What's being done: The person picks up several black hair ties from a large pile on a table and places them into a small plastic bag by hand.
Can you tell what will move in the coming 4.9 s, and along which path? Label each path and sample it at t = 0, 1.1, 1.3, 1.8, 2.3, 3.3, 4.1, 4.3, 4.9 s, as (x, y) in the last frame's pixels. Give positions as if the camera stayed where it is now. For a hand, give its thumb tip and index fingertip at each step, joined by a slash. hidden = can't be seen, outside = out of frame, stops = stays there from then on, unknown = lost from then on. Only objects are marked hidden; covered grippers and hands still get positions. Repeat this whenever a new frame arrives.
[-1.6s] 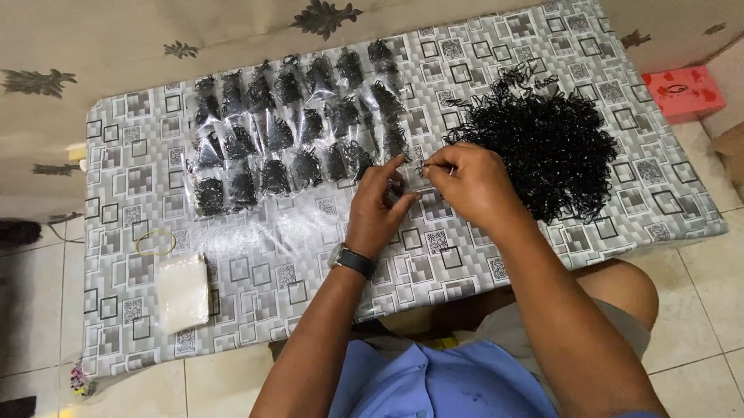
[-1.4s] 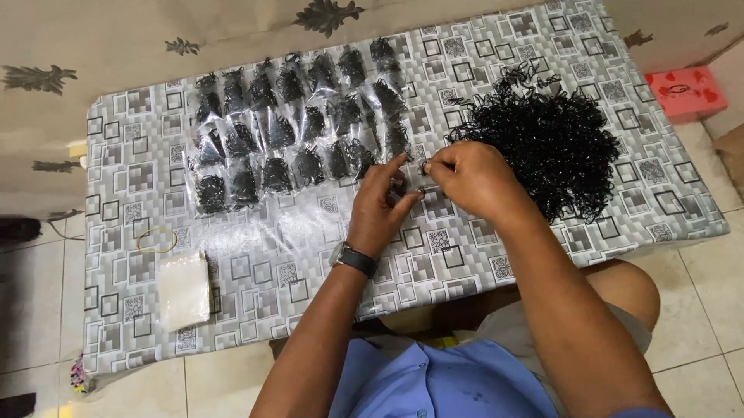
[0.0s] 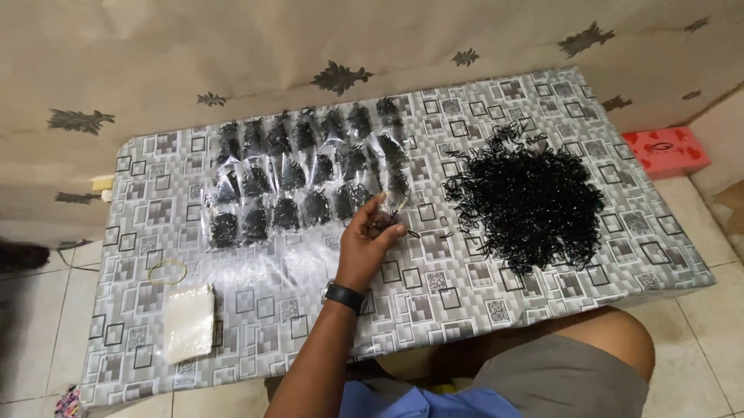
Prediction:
small bunch of black hair ties: (385, 222) (400, 234) (404, 236) (408, 236) (408, 235) (398, 227) (407, 234) (407, 233) (378, 216)
left hand: (400, 227)/(380, 193) (410, 238)/(405, 227) (414, 243)/(411, 235) (416, 245)/(412, 238) (413, 244)/(412, 226) (402, 232)/(402, 227) (409, 240)/(409, 225) (408, 240)/(408, 223) (382, 222)/(380, 212)
right hand: outside (487, 214)/(486, 210) (461, 219)/(461, 208) (424, 224)/(418, 220) (426, 226)/(412, 219) (486, 217)/(486, 210) (424, 223)/(414, 213) (431, 224)/(415, 214) (405, 249)/(400, 239)

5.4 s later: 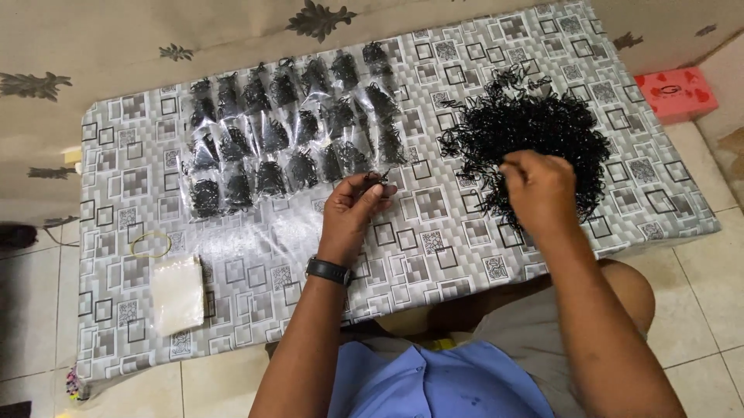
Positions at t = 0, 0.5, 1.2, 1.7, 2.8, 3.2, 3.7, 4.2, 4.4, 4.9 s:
small bunch of black hair ties: (377, 181) (378, 186) (378, 185) (380, 186) (379, 185) (382, 191) (393, 201) stops
left hand: (379, 188)/(376, 177) (385, 192)/(378, 177) (388, 194)/(381, 177) (388, 194)/(381, 177) (387, 193)/(380, 177) (394, 201)/(384, 180) (405, 215)/(400, 189) stops
right hand: (504, 171)/(503, 164) (514, 174)/(506, 166) (501, 175)/(500, 168) (517, 168)/(513, 158) (526, 159)/(519, 150) (508, 177)/(506, 170) (420, 175)/(414, 169) (419, 183)/(405, 179) (423, 182)/(408, 179) (422, 190)/(406, 185)

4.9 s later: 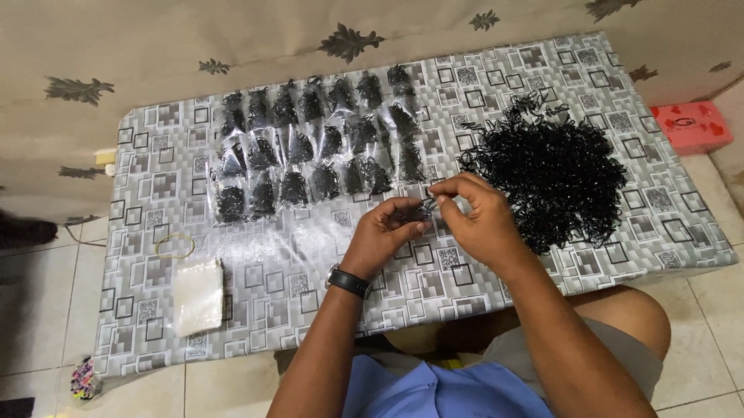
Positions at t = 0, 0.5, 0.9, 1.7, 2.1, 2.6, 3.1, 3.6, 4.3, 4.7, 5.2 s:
right hand: (442, 206)/(426, 201) (473, 193)/(458, 176) (491, 206)/(485, 198) (438, 200)/(434, 193) (441, 201)/(436, 198) (440, 196)/(431, 193) (447, 193)/(431, 185) (446, 216)/(436, 198) (432, 196)/(420, 189) (433, 200)/(426, 191) (439, 203)/(427, 195)

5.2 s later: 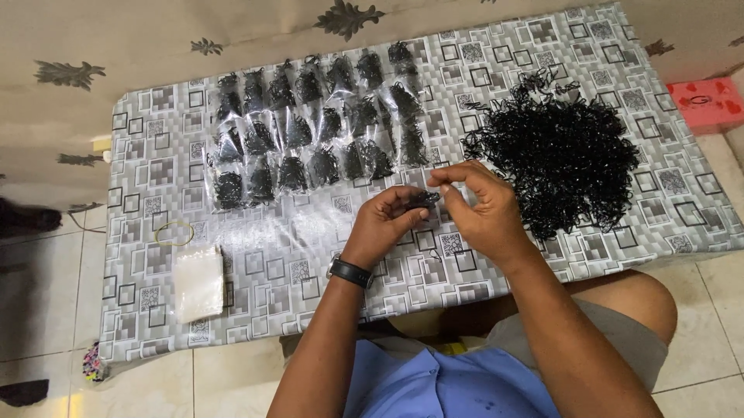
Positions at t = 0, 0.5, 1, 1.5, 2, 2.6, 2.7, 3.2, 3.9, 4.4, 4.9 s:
small bunch of black hair ties: (421, 201) (406, 191) (406, 187) (413, 195) (424, 204) (427, 206) (427, 204) (421, 205) (413, 195) (408, 201) (419, 206)
left hand: (427, 211)/(423, 189) (405, 196)/(401, 180) (408, 197)/(401, 177) (420, 211)/(411, 182) (427, 218)/(424, 191) (426, 220)/(426, 192) (427, 221)/(426, 192) (428, 218)/(423, 183) (418, 205)/(414, 192) (412, 204)/(406, 192) (424, 214)/(422, 192)
right hand: (443, 187)/(431, 179) (425, 217)/(425, 202) (474, 204)/(481, 188) (487, 194)/(485, 183) (454, 184)/(451, 166) (439, 180)/(429, 174) (441, 178)/(426, 173) (434, 188)/(409, 173) (459, 244)/(461, 211) (432, 221)/(423, 203) (469, 193)/(461, 187)

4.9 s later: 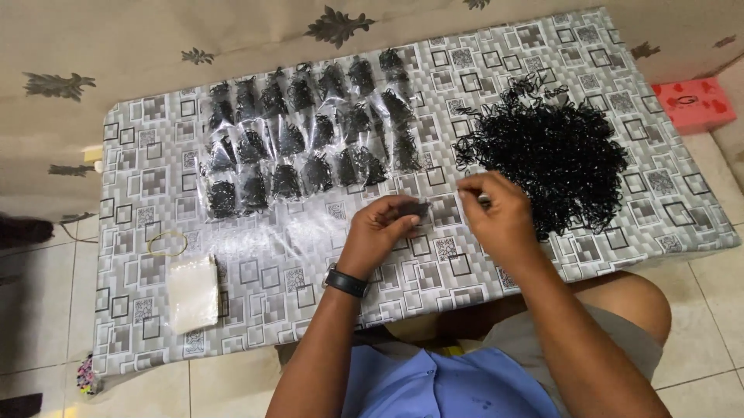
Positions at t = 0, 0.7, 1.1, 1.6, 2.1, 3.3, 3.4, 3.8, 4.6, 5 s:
small bunch of black hair ties: (414, 210) (416, 210) (406, 205) (396, 195) (411, 209) (395, 197) (397, 198) (403, 202) (411, 211) (413, 212)
left hand: (419, 217)/(416, 196) (422, 218)/(418, 194) (409, 209)/(404, 187) (405, 207)/(398, 183) (417, 222)/(415, 198) (403, 208)/(395, 186) (403, 210)/(396, 189) (408, 214)/(402, 192) (416, 223)/(415, 199) (417, 225)/(417, 199)
right hand: (463, 196)/(455, 190) (452, 190)/(436, 184) (497, 221)/(503, 198) (499, 195)/(499, 188) (429, 191)/(421, 189) (497, 207)/(502, 188) (519, 226)/(536, 198) (532, 200)/(530, 193) (426, 196)/(416, 192) (428, 192)/(415, 193)

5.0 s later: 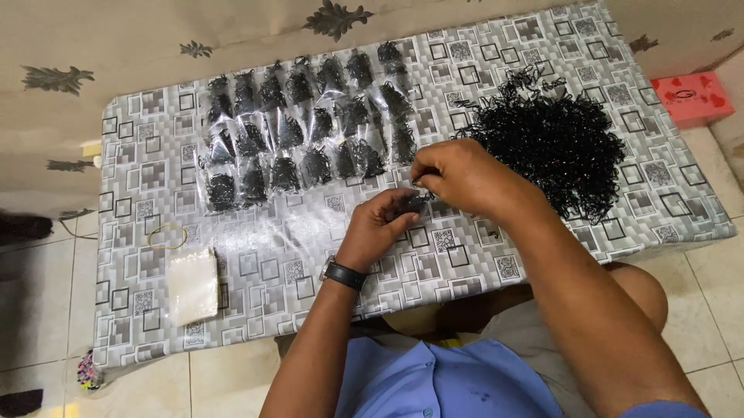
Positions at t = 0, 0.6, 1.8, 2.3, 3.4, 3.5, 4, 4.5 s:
left hand: (416, 217)/(416, 191) (415, 215)/(412, 186) (413, 215)/(410, 186) (416, 214)/(410, 184) (410, 208)/(401, 182) (411, 208)/(402, 183) (414, 214)/(409, 188) (414, 215)/(411, 188)
right hand: (427, 183)/(414, 185) (428, 175)/(408, 173) (419, 181)/(399, 162) (448, 184)/(433, 165) (496, 181)/(497, 177) (501, 180)/(501, 175) (427, 183)/(423, 176) (428, 177)/(413, 176)

